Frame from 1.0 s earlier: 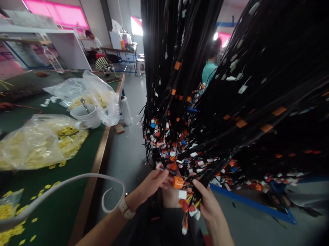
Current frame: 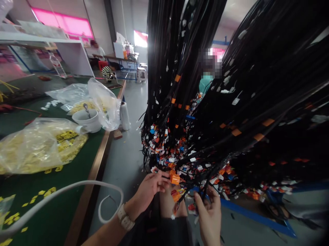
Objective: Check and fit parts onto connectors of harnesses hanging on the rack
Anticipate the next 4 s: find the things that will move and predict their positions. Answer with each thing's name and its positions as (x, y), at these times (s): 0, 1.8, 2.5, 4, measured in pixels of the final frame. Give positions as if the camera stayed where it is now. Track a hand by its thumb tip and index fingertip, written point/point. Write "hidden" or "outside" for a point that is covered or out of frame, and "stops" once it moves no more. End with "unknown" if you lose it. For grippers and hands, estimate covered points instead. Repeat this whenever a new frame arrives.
black harness with orange, blue and white connectors: (184, 194) (194, 209) (193, 212) (185, 210)
left hand: (163, 171)/(169, 177) (169, 177)/(176, 182) (169, 179)/(177, 184) (161, 169)/(168, 176)
right hand: (197, 193)/(207, 186) (206, 194)/(201, 195) (206, 204)/(209, 201) (186, 190)/(183, 187)

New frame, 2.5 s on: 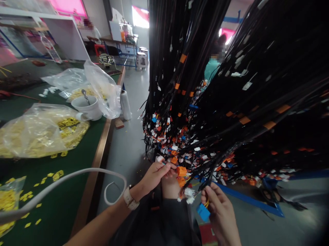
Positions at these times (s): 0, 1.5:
black harness with orange, blue and white connectors: (193, 194) (186, 192)
left hand: (172, 164)/(178, 170) (163, 156)/(170, 163)
right hand: (206, 188)/(209, 185) (187, 175)/(184, 173)

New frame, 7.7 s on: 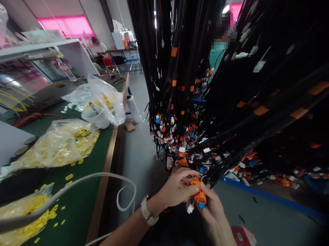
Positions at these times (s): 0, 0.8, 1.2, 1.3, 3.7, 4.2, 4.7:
black harness with orange, blue and white connectors: (198, 193) (198, 196) (198, 195) (198, 195) (207, 196) (202, 196) (197, 191)
left hand: (198, 190)/(200, 174) (196, 192)/(203, 179) (194, 191)/(200, 179) (195, 192)/(201, 178) (69, 133)/(71, 140) unknown
right hand: (200, 183)/(199, 182) (201, 184)/(199, 181) (199, 183)/(198, 181) (200, 183)/(198, 180) (205, 184)/(202, 183) (202, 185)/(197, 179) (198, 176)/(194, 177)

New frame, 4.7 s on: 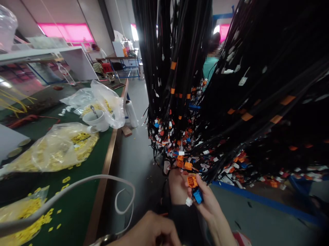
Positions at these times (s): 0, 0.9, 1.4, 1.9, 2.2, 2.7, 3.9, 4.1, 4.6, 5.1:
small yellow connector clip: hidden (190, 183) (191, 182) (191, 182) (192, 184) (196, 184) (197, 183) (197, 183) hidden hidden
left hand: outside (186, 188)/(188, 188) (183, 188)/(188, 185) (188, 190)/(192, 186) (189, 180)/(190, 184) (197, 182)/(197, 187) (197, 184)/(194, 187) (197, 185)/(195, 188) (183, 169)/(184, 165) (185, 168)/(187, 161)
right hand: (195, 175)/(191, 177) (194, 177)/(191, 179) (194, 178)/(190, 177) (194, 179)/(192, 178) (195, 178)/(190, 178) (197, 175)/(192, 180) (199, 174)/(192, 175) (199, 175)/(192, 176) (198, 173)/(192, 173) (198, 183)/(200, 173)

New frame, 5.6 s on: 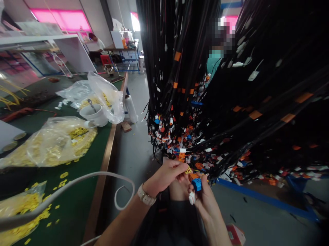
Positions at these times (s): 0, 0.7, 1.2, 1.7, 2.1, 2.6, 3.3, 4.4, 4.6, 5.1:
small yellow connector clip: (188, 170) (191, 173) (192, 175) (197, 180) (195, 181) (196, 182) hidden hidden (198, 184) (198, 184)
left hand: (189, 165)/(189, 176) (192, 174)/(192, 172) (190, 174)/(193, 172) (193, 177)/(198, 178) (191, 176)/(196, 180) (194, 178)/(198, 175) (196, 179)/(199, 179) (197, 181)/(195, 183) (196, 183)/(194, 185) (195, 184)/(194, 184)
right hand: (201, 174)/(194, 176) (201, 166)/(197, 174) (200, 166)/(197, 174) (198, 169)/(195, 173) stops

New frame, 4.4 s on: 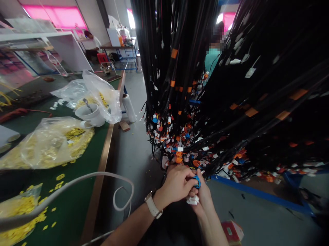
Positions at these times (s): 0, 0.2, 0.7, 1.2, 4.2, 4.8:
black harness with orange, blue and white connectors: (197, 183) (196, 183) (196, 183) (195, 189) hidden outside
bundle of black cables with orange tape: (251, 112) (251, 112) (251, 112) (251, 112) (254, 81) (241, 80)
left hand: (195, 180)/(194, 182) (194, 182)/(193, 183) (194, 183)/(192, 183) (187, 162)/(189, 163) (246, 98)/(253, 65) (240, 96)/(243, 61)
right hand: (198, 168)/(191, 176) (197, 167)/(191, 175) (198, 168)/(191, 176) (199, 176)/(191, 182) unknown

